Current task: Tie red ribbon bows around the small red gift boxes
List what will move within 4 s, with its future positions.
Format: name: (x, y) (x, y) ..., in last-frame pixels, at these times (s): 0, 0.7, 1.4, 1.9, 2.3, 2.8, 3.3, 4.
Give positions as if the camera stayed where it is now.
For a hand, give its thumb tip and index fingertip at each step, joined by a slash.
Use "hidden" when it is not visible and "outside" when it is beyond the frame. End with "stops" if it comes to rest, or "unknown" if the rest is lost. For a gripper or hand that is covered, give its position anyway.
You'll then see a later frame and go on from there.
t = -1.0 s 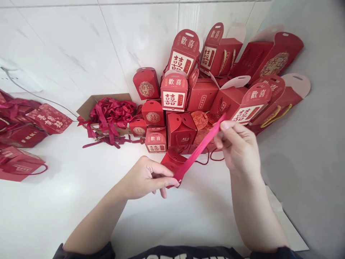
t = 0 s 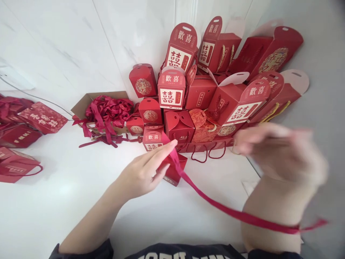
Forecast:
small red gift box: (175, 171) (170, 165) (165, 167) (165, 167) (165, 169) (164, 167) (164, 167) (160, 168)
red satin ribbon: (221, 206) (199, 187) (198, 185) stops
left hand: (163, 166)/(176, 146) (171, 177)/(170, 142) (167, 164)/(170, 154) (169, 157)/(172, 155) (170, 159)/(173, 159) (158, 150)/(159, 153) (161, 170)/(158, 154) (149, 159)/(157, 152)

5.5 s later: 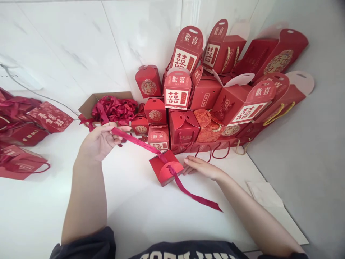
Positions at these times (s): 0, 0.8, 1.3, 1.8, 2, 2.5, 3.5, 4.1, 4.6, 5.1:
small red gift box: (166, 168) (169, 172) (169, 172) (169, 172) (169, 172) (169, 172) (169, 172) (176, 174) (178, 174) (179, 173)
red satin ribbon: (171, 170) (170, 160) (172, 162) (171, 163) (173, 153) (178, 152) (185, 150) (186, 143) (185, 143) (191, 145)
left hand: (115, 127)/(114, 131) (102, 134)/(101, 141) (94, 139)/(98, 147) (160, 140)/(153, 130) (185, 138)/(178, 126) (190, 132)/(180, 131) (180, 151)/(183, 131) (173, 176)/(178, 162) (177, 176)/(180, 173) (178, 175)/(180, 172)
right hand: (184, 159)/(184, 168) (213, 146)/(219, 152) (236, 124)/(248, 114) (204, 128)/(209, 123) (188, 135)/(195, 126) (191, 132)/(196, 126) (197, 134)/(204, 127) (200, 119)/(213, 112) (197, 127)/(206, 120) (201, 134)/(212, 127)

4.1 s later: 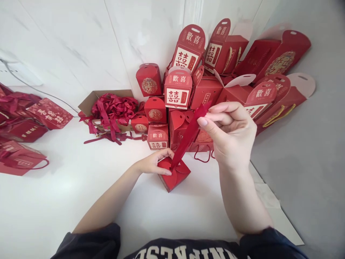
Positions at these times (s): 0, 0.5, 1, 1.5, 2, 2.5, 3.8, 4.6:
red satin ribbon: (185, 142) (184, 143) (189, 144) (194, 142) (191, 139) (172, 152) (202, 161) (163, 176)
left hand: (171, 175)/(177, 161) (175, 175)/(179, 173) (177, 174)/(179, 171) (179, 168)/(182, 168) (182, 168)/(184, 168) (182, 170)/(182, 171) (182, 166)/(185, 169) (182, 165)/(181, 163)
right hand: (200, 119)/(213, 112) (197, 127)/(206, 120) (200, 134)/(211, 127) (208, 127)/(218, 120) (203, 118)/(216, 113) (183, 152)/(181, 157) (206, 159)/(210, 161) (168, 163)/(168, 163)

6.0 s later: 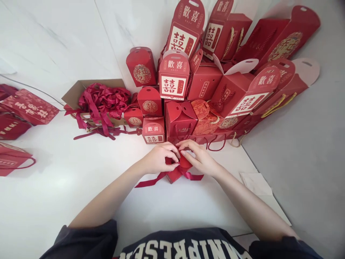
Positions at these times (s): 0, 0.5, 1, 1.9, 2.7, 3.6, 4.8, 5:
red satin ribbon: (182, 169) (179, 167) (179, 168) (179, 167) (179, 163) (181, 156) (180, 159) (179, 159)
left hand: (177, 164)/(179, 165) (172, 161)/(173, 160) (171, 162)/(173, 162) (172, 161)/(173, 161) (172, 161)/(174, 161) (172, 162)/(175, 162) (173, 164)/(177, 163) (173, 163)/(178, 163)
right hand: (184, 153)/(181, 152) (178, 159)/(175, 159) (180, 160)/(174, 158) (181, 158)/(175, 158) (182, 155)/(176, 155) (206, 144)/(203, 141) (184, 160)/(181, 156) (184, 157)/(179, 155)

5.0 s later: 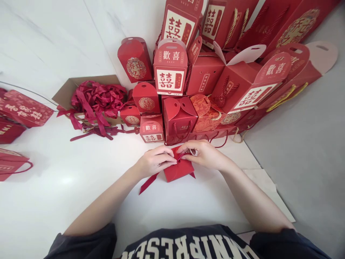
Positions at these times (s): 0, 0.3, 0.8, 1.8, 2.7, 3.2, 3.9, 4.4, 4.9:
red satin ribbon: (178, 159) (178, 159) (173, 164) (173, 161) (173, 162) (174, 163) (173, 163) (167, 165) (166, 164)
left hand: (173, 164)/(177, 163) (173, 163)/(175, 161) (171, 170)/(166, 168) (166, 161)/(157, 170) (156, 165)/(153, 171) (162, 164)/(162, 167) (176, 164)/(180, 158) (175, 158)/(175, 161) (174, 154)/(166, 155)
right hand: (184, 157)/(178, 155) (184, 156)/(181, 158) (186, 155)/(181, 156) (188, 149)/(188, 170) (190, 164)/(192, 166) (192, 164)/(192, 166) (184, 167)/(177, 162) (175, 161)/(174, 150) (176, 158)/(175, 153)

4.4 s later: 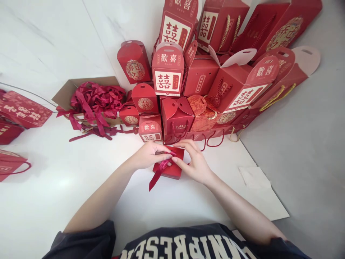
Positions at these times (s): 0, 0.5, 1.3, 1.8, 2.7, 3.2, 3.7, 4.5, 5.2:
small red gift box: (170, 164) (170, 163) (170, 164) (169, 163) (169, 159) stops
red satin ribbon: (165, 163) (164, 162) (163, 159) (165, 153) (169, 157) (169, 157) (169, 157) (171, 158) (168, 155)
left hand: (172, 156)/(173, 159) (172, 152)/(165, 153) (171, 148)/(165, 155) (166, 158)/(168, 153) (164, 154)/(167, 156) (164, 156)/(156, 157) (164, 153)/(162, 156) (160, 157)/(157, 160) (154, 154)/(160, 151)
right hand: (173, 159)/(172, 149) (173, 157)/(173, 152) (177, 157)/(171, 159) (176, 161)/(169, 158) (172, 155)/(168, 153) (171, 158)/(173, 157) (174, 157)/(177, 159) (181, 155)/(183, 159) (181, 155)/(182, 156)

